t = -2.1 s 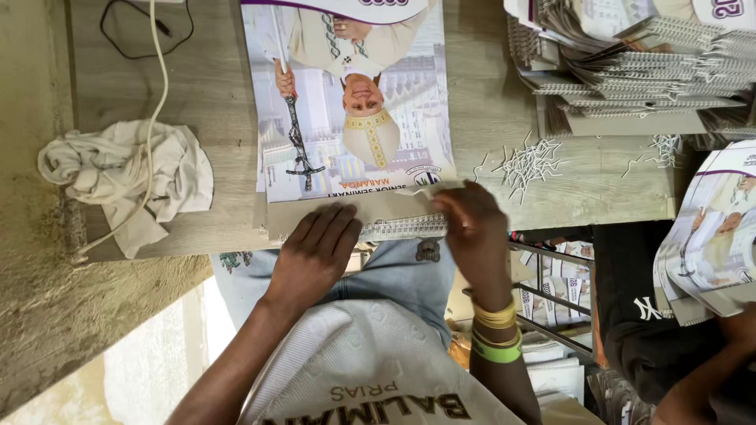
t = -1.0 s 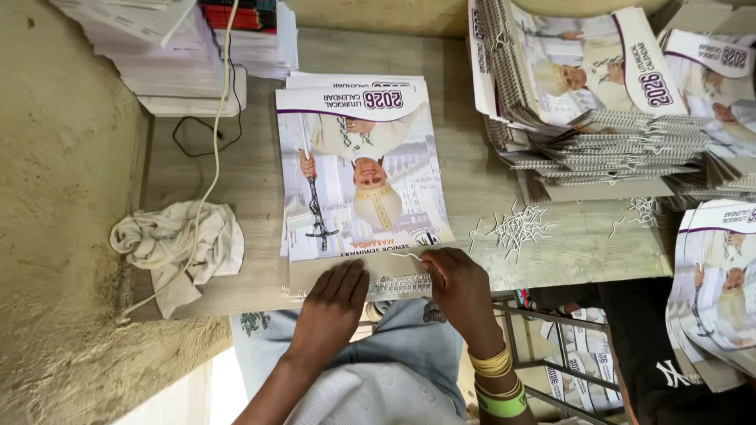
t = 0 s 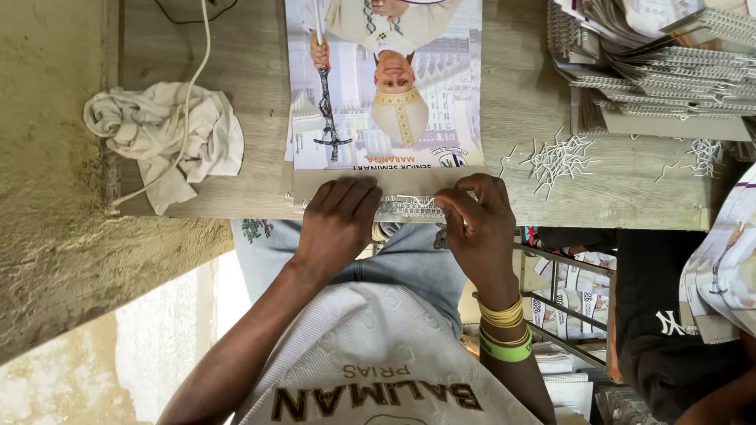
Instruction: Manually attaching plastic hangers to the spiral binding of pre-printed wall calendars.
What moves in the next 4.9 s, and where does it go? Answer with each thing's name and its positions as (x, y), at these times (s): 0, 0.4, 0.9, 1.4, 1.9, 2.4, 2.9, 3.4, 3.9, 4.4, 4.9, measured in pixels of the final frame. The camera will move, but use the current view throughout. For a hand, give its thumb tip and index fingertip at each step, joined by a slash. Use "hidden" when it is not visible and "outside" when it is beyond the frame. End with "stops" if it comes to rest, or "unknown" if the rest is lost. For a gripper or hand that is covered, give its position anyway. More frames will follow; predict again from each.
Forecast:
spiral-bound wall calendar: (387, 85) (379, 89) (370, 91) (369, 91) (372, 97) (375, 100) (381, 95) (384, 67) (397, 60) (394, 44) (399, 15)
white calendar hanger: (422, 201) (413, 198) (395, 195) (400, 194) (403, 197) (403, 201) (409, 191) (404, 187) (394, 115) stops
left hand: (376, 197)/(378, 193) (376, 196)/(377, 191) (371, 194)/(375, 192) (396, 199)/(393, 203) (382, 193)/(390, 202) (400, 189)/(387, 195) (399, 183)/(396, 191) (411, 186)/(408, 173) (367, 159)/(371, 166) (350, 165)/(361, 166) (355, 129)/(374, 122)
right hand: (446, 196)/(438, 201) (435, 196)/(429, 202) (412, 196)/(408, 201) (401, 193)/(403, 192) (415, 191)/(409, 200) (415, 193)/(412, 200) (419, 183)/(420, 189) (411, 184)/(411, 187) (502, 181)/(519, 183) (509, 176)/(510, 173) (509, 174)/(508, 166)

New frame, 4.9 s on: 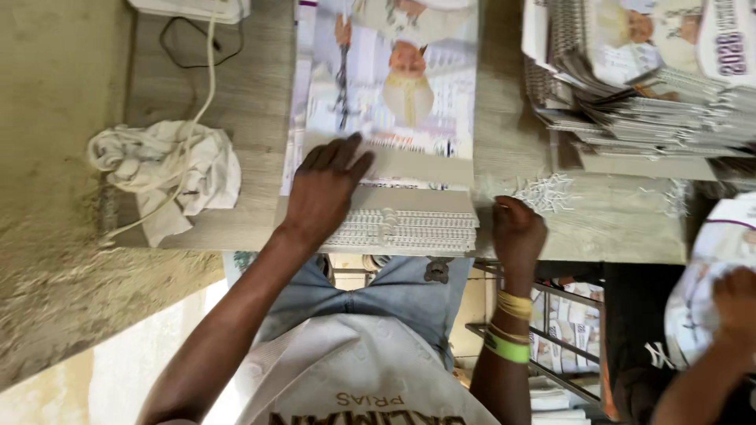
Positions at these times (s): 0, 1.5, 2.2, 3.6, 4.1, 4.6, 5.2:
spiral-bound wall calendar: (392, 71) (398, 86) stops
spiral-bound wall calendar: (396, 196) (373, 189) (368, 191) (373, 190) (384, 190) (391, 169) (374, 154)
white calendar hanger: (489, 198) (391, 243) (400, 246) (401, 242) (378, 171) stops
left hand: (350, 167)/(368, 161) (367, 242)/(373, 240) (381, 239)/(378, 247) (393, 238)/(391, 230) (348, 234)/(378, 233) (369, 200)/(372, 207) (365, 230)/(372, 215)
right hand: (496, 210)/(495, 201) (396, 237)/(396, 243) (394, 241)/(394, 244) (399, 240)/(406, 244) (531, 241)/(542, 231) (531, 217)/(536, 221) (562, 240)/(565, 229)

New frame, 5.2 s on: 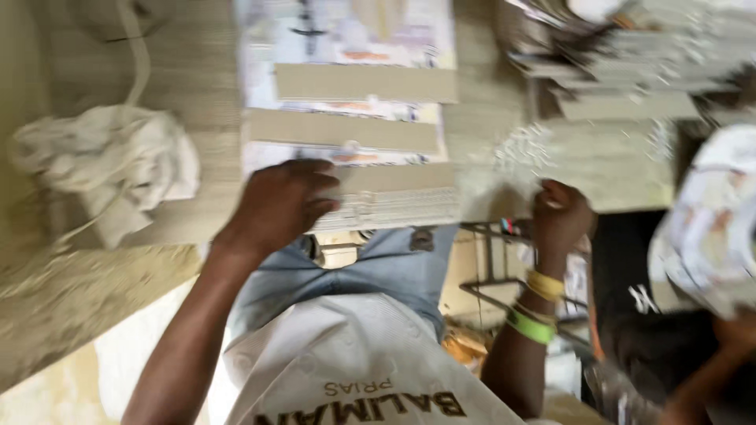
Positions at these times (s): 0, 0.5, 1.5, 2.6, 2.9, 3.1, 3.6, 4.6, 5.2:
spiral-bound wall calendar: (360, 169) (343, 167) (346, 161) (334, 177) (330, 180) (327, 177) (331, 176) (327, 175) (334, 178)
white calendar hanger: (537, 181) (390, 170) (494, 139) (370, 222) (359, 222) (345, 221) (374, 223) (370, 221) (353, 222)
left hand: (331, 204)/(337, 187) (318, 199)/(318, 200) (350, 196)/(340, 168) (319, 225)/(326, 222) (316, 223)/(325, 222) (319, 221)/(328, 221) (354, 213)/(357, 224) (354, 224)/(356, 233) (333, 213)/(339, 222)
right hand: (542, 193)/(544, 182) (415, 174)/(402, 168) (486, 143)/(484, 147) (391, 219)/(389, 224) (375, 224)/(377, 230) (357, 222)/(359, 228) (379, 211)/(375, 221) (374, 215)/(369, 217) (367, 219)/(364, 225)

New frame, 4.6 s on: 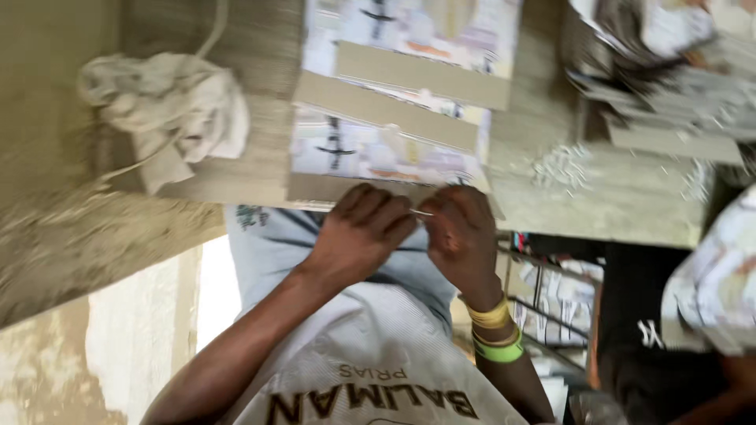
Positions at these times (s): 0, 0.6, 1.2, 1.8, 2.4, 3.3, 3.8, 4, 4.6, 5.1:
spiral-bound wall calendar: (390, 161) (396, 165) (396, 166) (394, 167) (395, 166) (398, 161) (405, 164) (416, 177) (409, 148) (409, 149)
white calendar hanger: (421, 213) (407, 210) (424, 220) (422, 216) (427, 216) (434, 208) (428, 171) (427, 161) (422, 132) (422, 132)
white calendar hanger: hidden hidden hidden hidden hidden hidden hidden hidden (576, 195) (468, 195)
left hand: (409, 213)/(407, 222) (389, 198)/(391, 209) (413, 212)/(415, 223) (400, 209)/(412, 212) (410, 201)/(411, 214) (439, 206)/(424, 215) (396, 203)/(398, 210) (395, 219)/(405, 229) (398, 165)/(399, 173) (371, 189)/(370, 183)
right hand: (425, 207)/(421, 208) (421, 209)/(418, 215) (427, 209)/(427, 214) (437, 210)/(426, 215) (433, 209)/(431, 214) (441, 198)/(440, 207) (443, 210)/(443, 216) (505, 218)/(505, 219) (581, 207)/(585, 203) (489, 200)/(484, 200)

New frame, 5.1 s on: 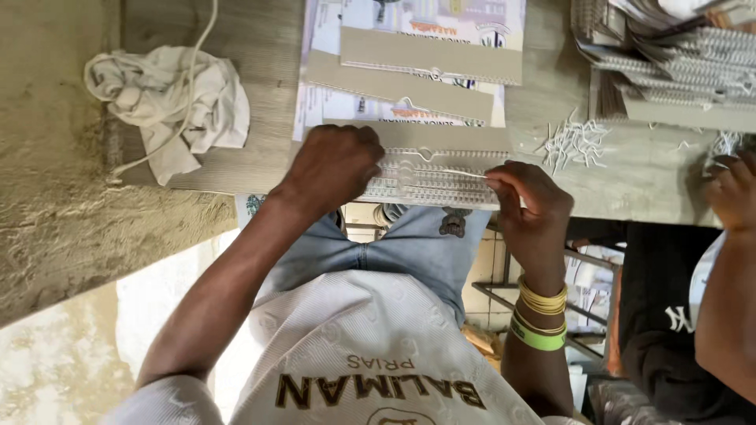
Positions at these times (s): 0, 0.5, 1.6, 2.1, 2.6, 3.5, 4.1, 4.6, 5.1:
spiral-bound wall calendar: (408, 130) (412, 127) (410, 99) stops
spiral-bound wall calendar: hidden hidden (411, 144) (405, 136) (393, 143) (385, 142) (380, 135) (387, 133) (388, 144)
white calendar hanger: (468, 174) (470, 161) (464, 170) (472, 180) (430, 186) (419, 186) (387, 180) (420, 181) (399, 190)
left hand: (371, 172)/(369, 166) (374, 141)/(391, 130) (383, 169)/(388, 150) (380, 153)/(375, 147) (372, 185)/(383, 179) (375, 181)/(378, 180) (371, 182)/(375, 179) (398, 174)/(404, 173) (352, 170)/(360, 176)
right hand: (490, 178)/(484, 178) (494, 162)/(486, 160) (485, 169)/(479, 170) (498, 186)/(493, 184) (456, 181)/(447, 184) (448, 181)/(438, 187) (409, 178)/(400, 183) (423, 170)/(420, 176) (408, 186)/(411, 187)

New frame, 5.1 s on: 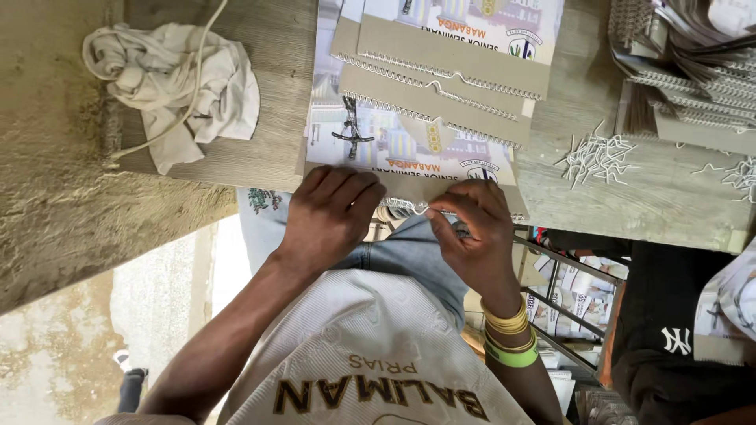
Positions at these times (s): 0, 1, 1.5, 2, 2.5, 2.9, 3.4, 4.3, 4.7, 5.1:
spiral-bound wall calendar: (411, 161) (409, 163) (406, 154) (413, 156) (416, 156) (416, 154) (410, 155) (457, 133) (431, 106) (431, 106)
spiral-bound wall calendar: hidden hidden hidden hidden hidden hidden hidden hidden (431, 153) (420, 139)
white calendar hanger: (418, 209) (427, 213) (419, 210) (449, 214) (448, 211) (453, 214) (445, 179) (432, 122) stops
white calendar hanger: hidden hidden hidden hidden hidden hidden hidden hidden (596, 185) (485, 160)
left hand: (369, 185)/(378, 191) (373, 197)/(379, 203) (378, 188)/(383, 193) (431, 207)/(438, 218) (418, 198)/(431, 203) (432, 189)/(430, 207) (438, 192)/(455, 208) (428, 143)/(432, 145) (400, 179)/(410, 168) (384, 149)/(386, 155)
right hand: (428, 205)/(432, 207) (437, 217)/(436, 218) (436, 205)/(438, 202) (450, 203)/(448, 207) (459, 201)/(448, 208) (451, 206)/(453, 205) (454, 197)/(458, 204) (574, 187)/(575, 191) (590, 194)/(602, 185) (511, 163)/(507, 164)

